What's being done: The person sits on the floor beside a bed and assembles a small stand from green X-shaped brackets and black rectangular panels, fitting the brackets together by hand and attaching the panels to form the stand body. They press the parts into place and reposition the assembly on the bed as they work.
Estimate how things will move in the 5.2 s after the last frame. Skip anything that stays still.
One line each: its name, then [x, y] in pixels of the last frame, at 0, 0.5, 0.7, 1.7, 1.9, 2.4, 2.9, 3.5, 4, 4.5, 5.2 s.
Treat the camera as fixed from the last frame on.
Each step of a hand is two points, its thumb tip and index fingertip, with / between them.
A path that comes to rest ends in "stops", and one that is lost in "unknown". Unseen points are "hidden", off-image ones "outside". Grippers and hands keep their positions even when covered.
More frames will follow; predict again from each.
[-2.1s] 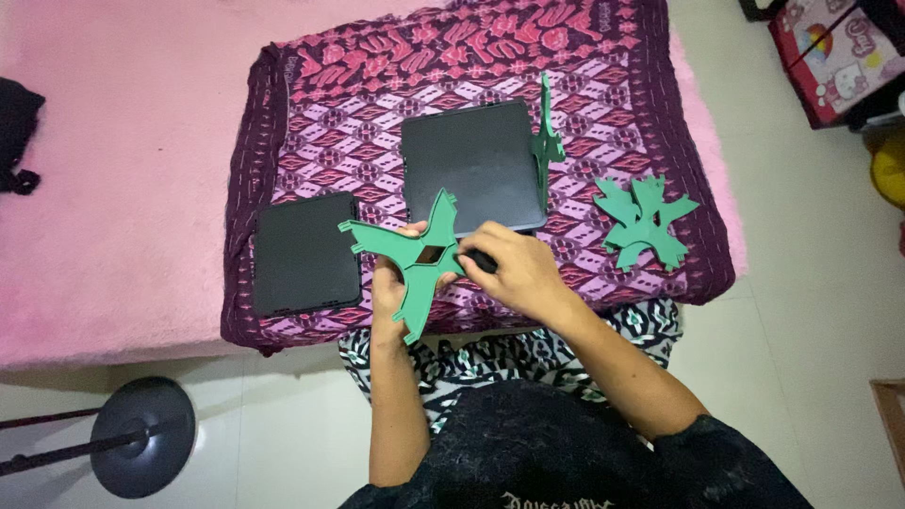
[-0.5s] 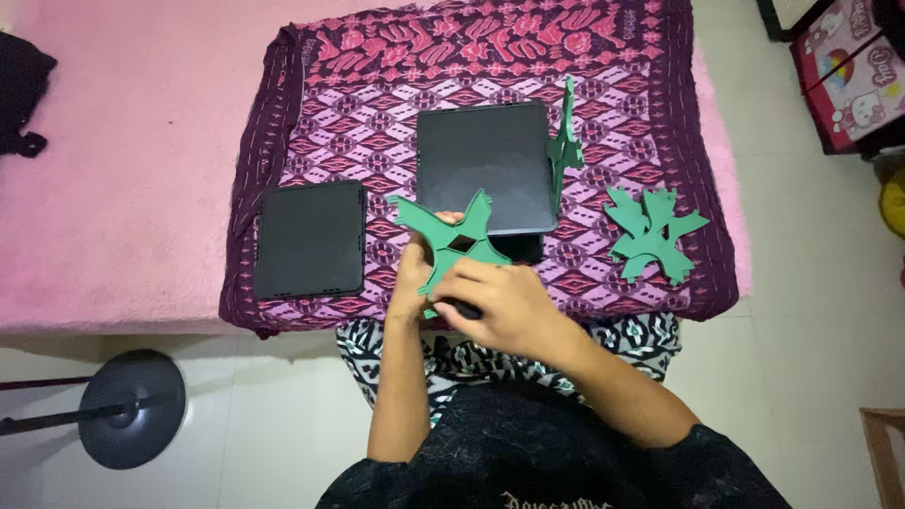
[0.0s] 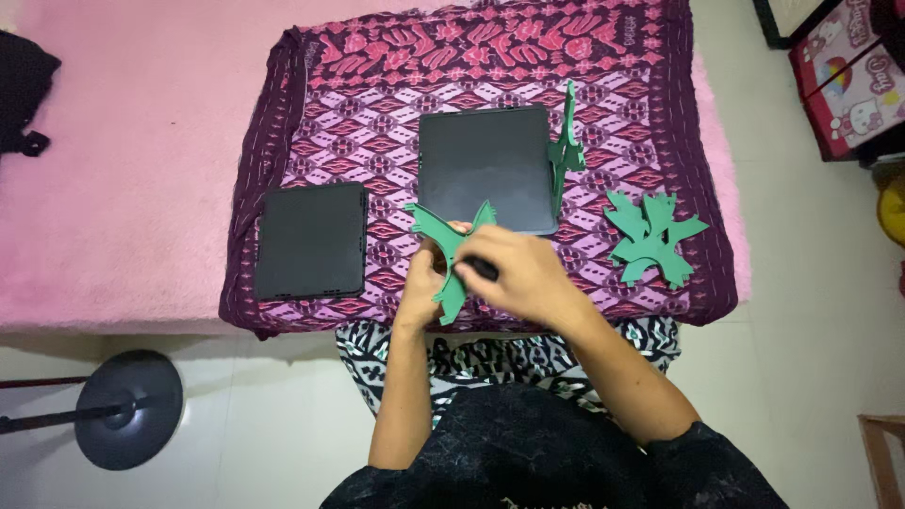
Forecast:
green X-shaped bracket: [452, 254] [457, 273] [453, 264] [459, 264] [462, 262] [463, 254] [445, 244] [446, 246] [445, 251] [442, 253] [438, 253]
black cloth: [481, 267] [477, 246] [481, 245] [502, 236] [513, 227] [510, 235] [480, 260] [493, 242] [492, 253] [493, 249] [469, 268]
left hand: [477, 271]/[462, 229] [489, 274]/[474, 236] [477, 273]/[463, 236] [483, 292]/[462, 240] [486, 292]/[463, 241] [486, 276]/[463, 231] [464, 261]/[444, 225] [473, 269]/[448, 232] [473, 273]/[446, 230] [466, 274]/[442, 233] [459, 262]/[443, 229]
right hand: [462, 272]/[461, 258] [459, 245]/[458, 232] [460, 245]/[461, 233] [486, 235]/[484, 227] [491, 224]/[493, 215] [489, 231]/[491, 222] [463, 262]/[462, 249] [479, 249]/[480, 239] [477, 262]/[476, 251] [476, 255]/[477, 246] [448, 271]/[447, 258]

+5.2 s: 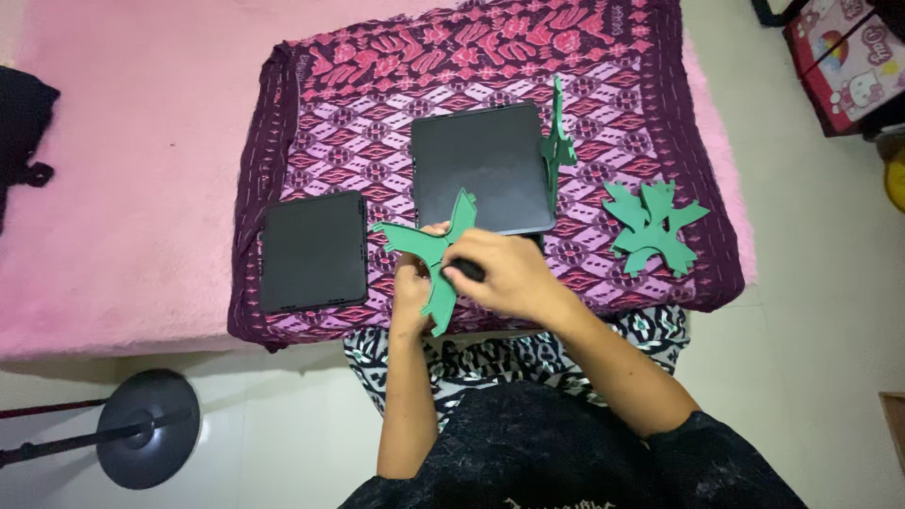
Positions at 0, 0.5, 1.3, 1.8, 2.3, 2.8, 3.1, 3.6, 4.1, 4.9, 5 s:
green X-shaped bracket: [437, 256] [427, 232] [476, 228] [500, 232] [516, 258] [519, 265] [508, 190] [482, 160] [511, 153] [516, 145] [515, 145]
black cloth: [468, 269] [553, 278] [592, 252] [604, 249] stops
black and green stand assembly: [482, 171] [482, 171] [482, 171] [482, 171] [482, 171] [482, 171] [482, 171] [483, 175] [504, 174] stops
left hand: [459, 264]/[441, 231] [433, 235]/[423, 220] [469, 239]/[475, 220] [492, 242]/[503, 226] [498, 260]/[515, 263] [450, 255]/[454, 250] [422, 245]/[412, 212] [437, 242]/[428, 192] [455, 241]/[444, 184] [469, 232]/[458, 170] [469, 231]/[458, 168]
right hand: [446, 273]/[445, 260] [558, 244]/[557, 238] [606, 222]/[624, 207] [559, 276]/[542, 280] [543, 287]/[527, 266] [512, 254]/[495, 249] [502, 181]/[493, 176] [482, 146]/[467, 146] [521, 137]/[499, 139] [534, 124]/[507, 124] [533, 123]/[506, 124]

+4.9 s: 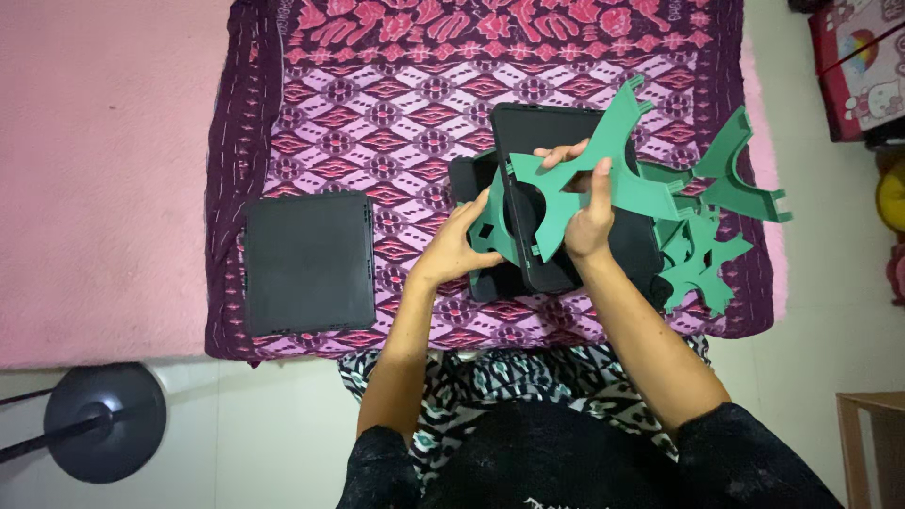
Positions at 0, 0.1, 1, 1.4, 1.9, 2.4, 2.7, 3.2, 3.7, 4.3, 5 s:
green X-shaped bracket: [581, 181] [580, 181] [578, 172] [568, 172] [575, 187] [565, 173] [568, 169] [566, 166] [562, 169] [487, 185] [444, 178]
black and green stand assembly: [568, 206] [568, 207] [572, 206] [570, 206] [575, 204] [572, 203] [573, 200] [573, 200] [574, 199] [547, 197] [534, 203]
left hand: [500, 259]/[492, 186] [499, 259]/[492, 184] [505, 261]/[494, 185] [503, 263]/[494, 186] [510, 259]/[502, 185] [511, 263]/[484, 185] [526, 263]/[517, 228] [520, 274]/[518, 235] [524, 267]/[507, 221] [469, 274]/[465, 236] [453, 239]/[428, 201]
right hand: [609, 161]/[572, 153] [609, 161]/[571, 154] [582, 152]/[553, 148] [555, 175]/[538, 162] [561, 182]/[550, 168] [554, 165]/[539, 160] [570, 154]/[546, 151] [570, 150]/[545, 148] [564, 158]/[542, 153] [463, 216]/[469, 185] [608, 228]/[645, 204]

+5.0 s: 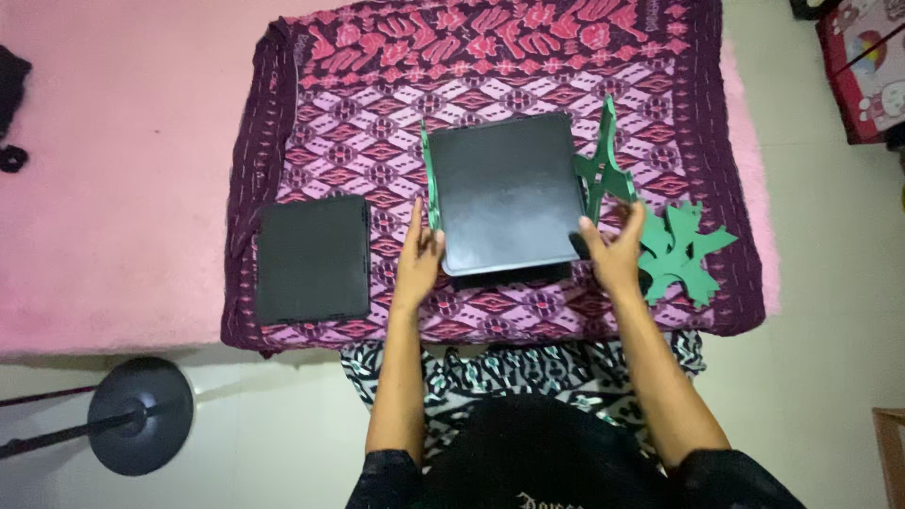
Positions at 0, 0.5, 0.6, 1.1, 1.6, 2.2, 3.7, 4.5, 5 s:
green X-shaped bracket: [430, 178] [423, 173] [421, 183] [420, 190] [422, 194] [421, 196] [418, 147] [464, 99] [458, 87]
black and green stand assembly: [506, 195] [502, 192] [502, 194] [503, 195] [506, 197] [503, 197] [502, 213] [498, 190] [493, 180]
left hand: [439, 234]/[417, 201] [436, 222]/[436, 228] [435, 223]/[436, 228] [404, 220]/[425, 206] [445, 199]/[446, 203] [443, 198]/[451, 224] [398, 114]/[436, 142] [385, 138]/[404, 135] [462, 260]/[456, 237]
right hand: [585, 221]/[622, 198] [580, 193]/[576, 199] [580, 198]/[574, 196] [589, 228]/[567, 191] [556, 190]/[552, 211] [555, 192]/[558, 208] [542, 269]/[524, 261] [556, 267]/[558, 260] [552, 221]/[560, 227]

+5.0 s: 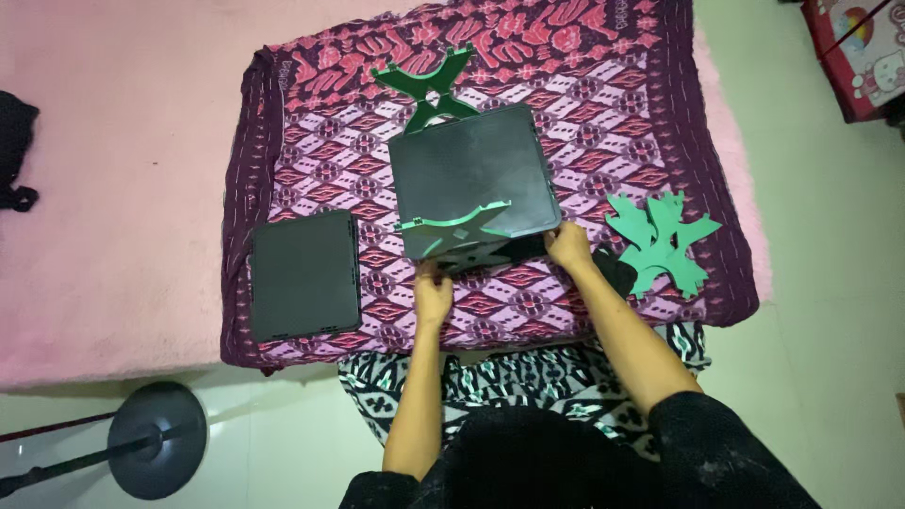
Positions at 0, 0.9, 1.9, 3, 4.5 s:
black cloth: [615, 271] [615, 271] [615, 271] [610, 289] [598, 306]
black and green stand assembly: [474, 184] [463, 199] stops
green X-shaped bracket: hidden hidden [663, 228] [562, 240] [516, 281]
stack of green brackets: [660, 243] [660, 243] [664, 223] [666, 257] [666, 257]
left hand: [448, 265]/[440, 242] [434, 284]/[415, 261] [661, 252]/[654, 231] [493, 214]/[578, 213] [458, 276]/[525, 252]
right hand: [536, 219]/[545, 225] [526, 247]/[533, 233] [673, 238]/[688, 223] [598, 293]/[604, 270] [599, 319]/[600, 293]

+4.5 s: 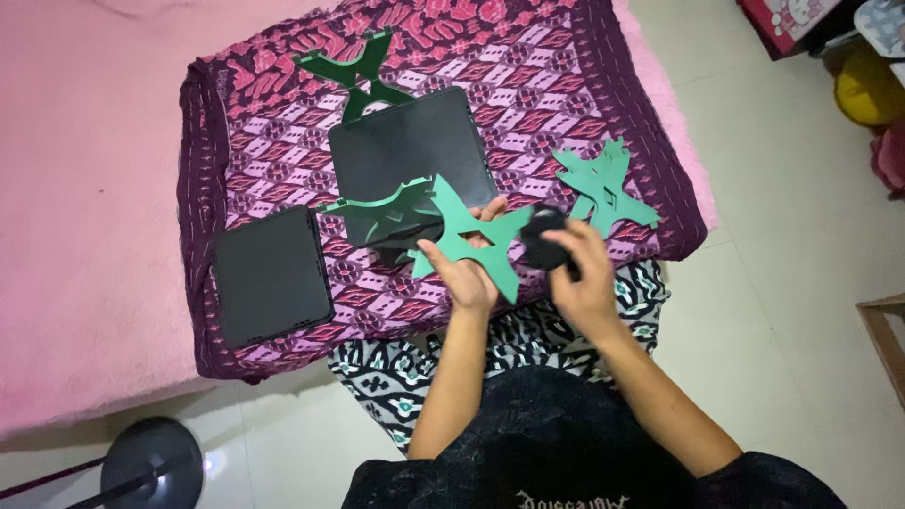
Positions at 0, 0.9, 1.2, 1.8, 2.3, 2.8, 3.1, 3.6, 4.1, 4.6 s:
black cloth: [546, 240] [485, 254] [508, 258] [489, 229] [478, 251] [499, 284] [508, 250] [514, 285] [525, 296] [546, 294]
green X-shaped bracket: [474, 239] [486, 256] [468, 260] [496, 277] [503, 263] [460, 251] [501, 266] [485, 245] stops
left hand: [417, 243]/[477, 210] [457, 280]/[508, 227] [416, 272]/[469, 231] [473, 271]/[509, 236] [451, 267]/[502, 217] [400, 259]/[454, 202] [467, 261]/[502, 221] [426, 252]/[486, 199] [441, 248]/[490, 197] [431, 242]/[485, 191]
right hand: [555, 260]/[550, 234] [490, 275]/[480, 248] [523, 284]/[507, 250] [502, 241]/[485, 217] [485, 263]/[468, 240] [512, 295]/[491, 275] [520, 273]/[503, 245] [515, 302]/[502, 279] [526, 317]/[513, 288] [550, 310]/[537, 284]

